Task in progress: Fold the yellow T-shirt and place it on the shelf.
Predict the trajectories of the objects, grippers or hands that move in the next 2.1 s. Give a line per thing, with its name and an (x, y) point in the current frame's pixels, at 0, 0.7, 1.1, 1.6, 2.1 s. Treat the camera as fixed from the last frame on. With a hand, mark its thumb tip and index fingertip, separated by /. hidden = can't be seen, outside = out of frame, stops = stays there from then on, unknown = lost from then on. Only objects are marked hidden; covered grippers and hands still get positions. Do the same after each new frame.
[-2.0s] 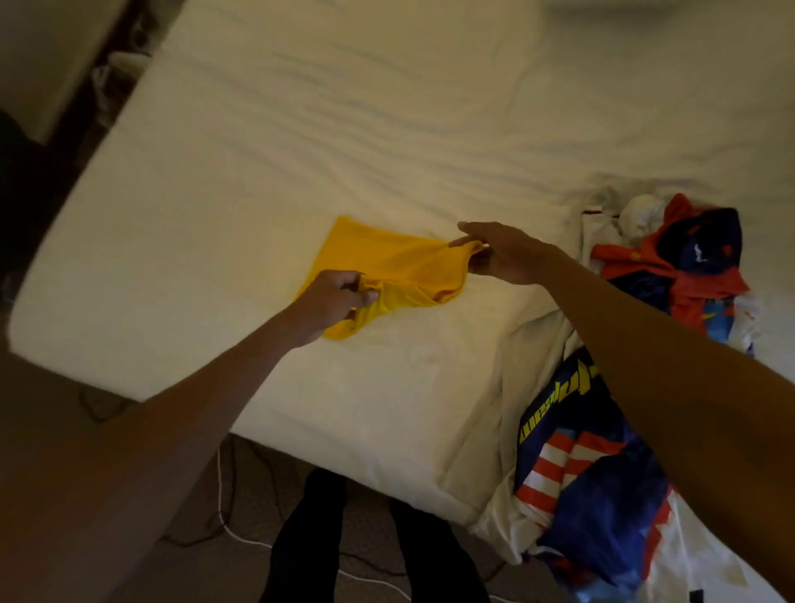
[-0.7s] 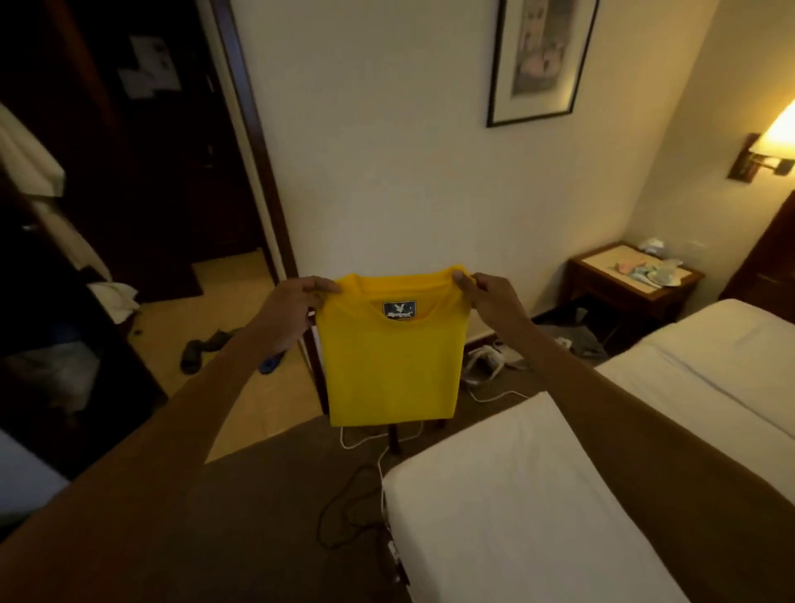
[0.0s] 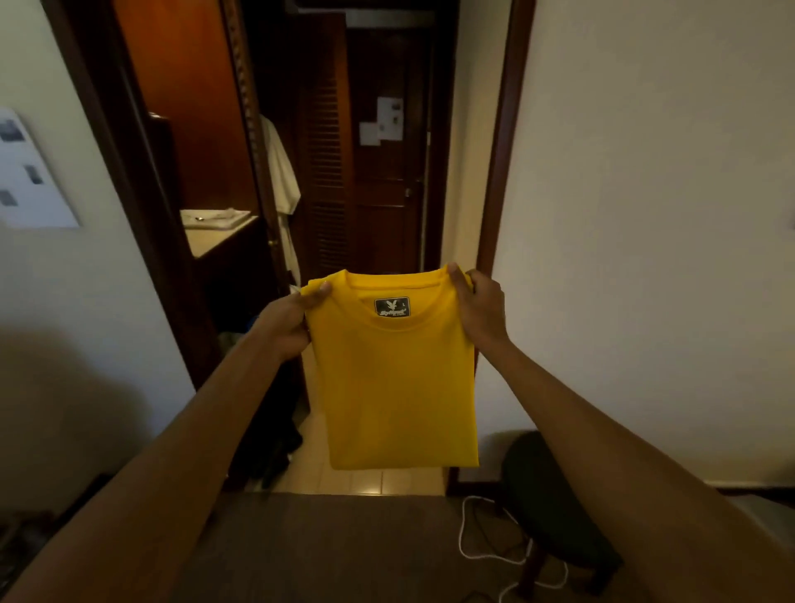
yellow T-shirt: (396, 368) (323, 241) (316, 213) (341, 214) (347, 194)
left hand: (333, 284)/(326, 285) (277, 187)/(276, 190) (281, 170)/(284, 173) (313, 173)/(315, 181) (321, 172)/(321, 178)
right hand: (454, 266)/(458, 296) (358, 180)/(360, 196) (349, 166)/(346, 178) (370, 172)/(367, 182) (367, 168)/(365, 179)

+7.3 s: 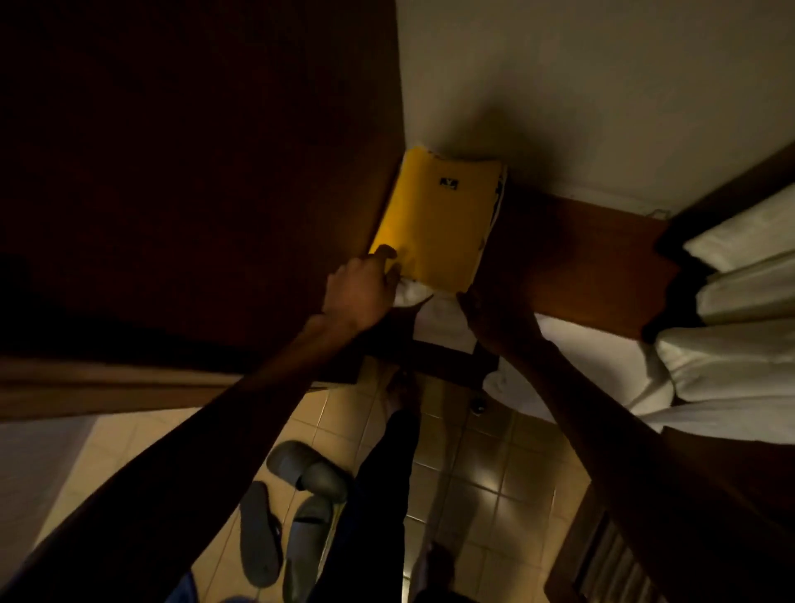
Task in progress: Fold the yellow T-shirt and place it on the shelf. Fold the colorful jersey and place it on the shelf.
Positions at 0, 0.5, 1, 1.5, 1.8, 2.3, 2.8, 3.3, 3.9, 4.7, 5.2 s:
left hand: (398, 269)/(387, 266) outside/(160, 578) unknown
right hand: (462, 294)/(476, 307) (283, 512)/(317, 464) outside outside outside outside outside outside outside outside outside

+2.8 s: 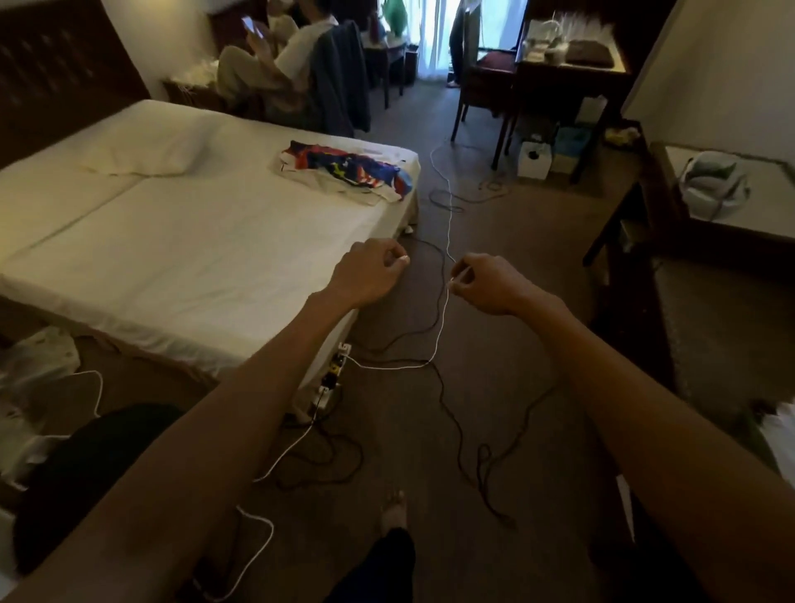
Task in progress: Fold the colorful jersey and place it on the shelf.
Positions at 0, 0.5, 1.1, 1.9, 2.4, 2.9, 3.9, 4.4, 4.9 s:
colorful red and blue jersey: (349, 169) (349, 169) (349, 169) (349, 169) (347, 168) (339, 139) (217, 0) (231, 12) outside
left hand: (406, 256)/(405, 258) (422, 160)/(419, 159) (392, 101)/(390, 103) (326, 102)/(326, 107) (315, 146)/(299, 148) (293, 117)/(296, 116) outside outside outside
right hand: (447, 284)/(450, 278) (458, 184)/(458, 185) (415, 116)/(414, 118) (349, 109)/(354, 110) (330, 147)/(329, 149) (308, 115)/(305, 118) outside outside outside

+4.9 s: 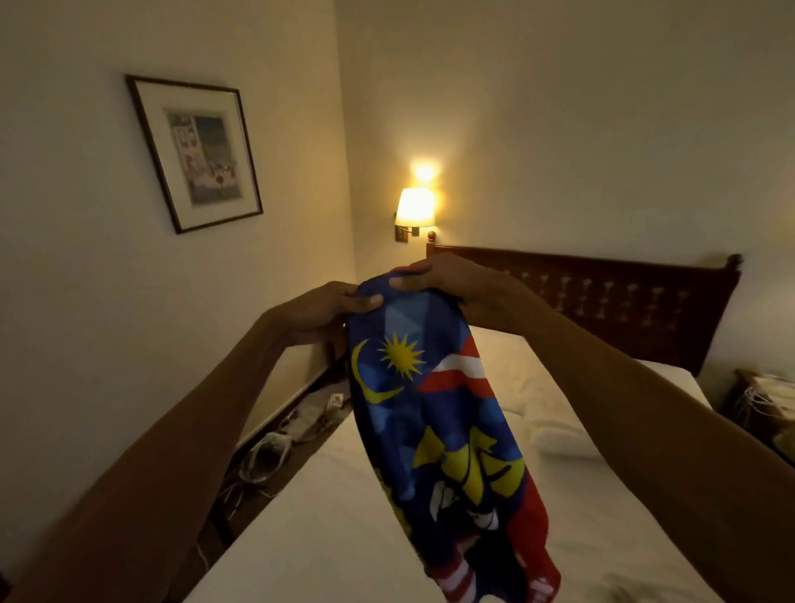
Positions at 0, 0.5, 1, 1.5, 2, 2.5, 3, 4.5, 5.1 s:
colorful red and blue jersey: (441, 435) (354, 415) (330, 404) (360, 403) (327, 404) (315, 405) (310, 422) (203, 406) (217, 434)
left hand: (384, 305)/(392, 310) (310, 241)/(315, 248) (286, 286)/(293, 296) (283, 259)/(286, 260) (278, 269)/(280, 281) (242, 270)/(243, 268) (241, 289)/(233, 294) (79, 308)/(75, 322) (134, 436)/(135, 449)
right hand: (391, 286)/(393, 292) (415, 354)/(413, 333) (391, 286)/(402, 286) (419, 277)/(422, 264) (408, 270)/(405, 266) (388, 261)/(392, 256) (401, 283)/(405, 289) (245, 270)/(258, 287) (290, 354)/(298, 365)

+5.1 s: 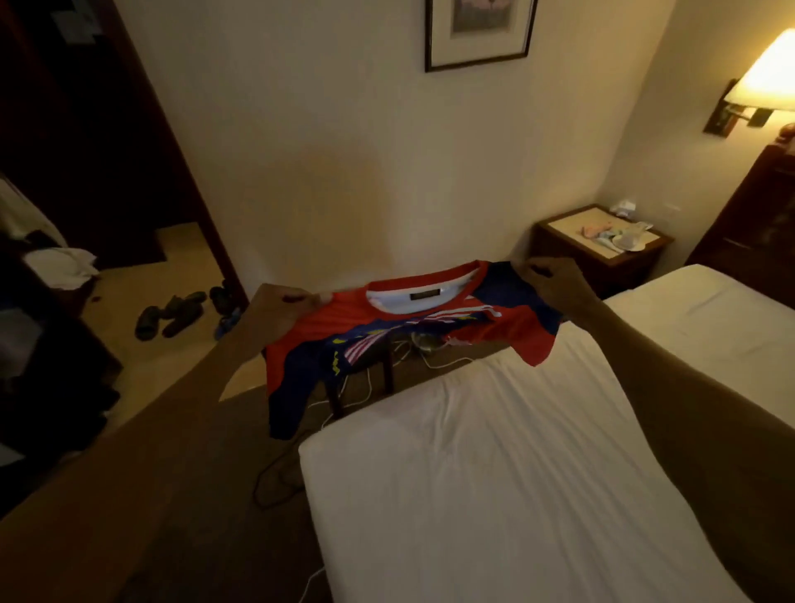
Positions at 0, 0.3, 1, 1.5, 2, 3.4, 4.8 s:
colorful red and blue jersey: (404, 326) (441, 436) (455, 542) outside (487, 600) (458, 592) (454, 598)
left hand: (329, 298)/(327, 313) (390, 423)/(376, 439) outside outside outside outside (362, 577)/(360, 583)
right hand: (516, 266)/(519, 284) (538, 411)/(543, 434) outside outside outside outside outside

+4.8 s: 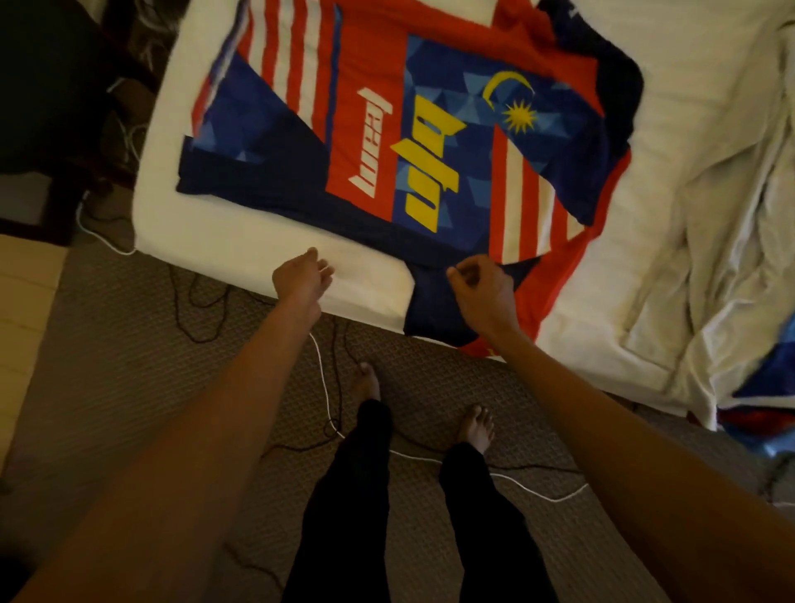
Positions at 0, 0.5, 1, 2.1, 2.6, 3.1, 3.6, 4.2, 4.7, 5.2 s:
colorful red and blue jersey: (416, 155) (396, 140) (378, 146) (399, 142) (394, 144) (395, 137) (404, 92) (412, 95) stops
left hand: (316, 253)/(320, 259) (219, 156)/(219, 163) (181, 146)/(176, 164) (274, 196)/(277, 204) (240, 187)/(234, 189) (230, 183)/(223, 183) (218, 64)/(215, 67) (419, 170)/(417, 163) (395, 191)/(415, 179) (417, 145)/(428, 133)
right hand: (454, 267)/(460, 272) (363, 214)/(362, 233) (353, 243)/(364, 236) (475, 322)/(479, 337) (495, 326)/(484, 341) (497, 305)/(494, 325) (611, 105)/(587, 111) (528, 233)/(553, 242) (592, 248)/(606, 235) (497, 169)/(511, 153)

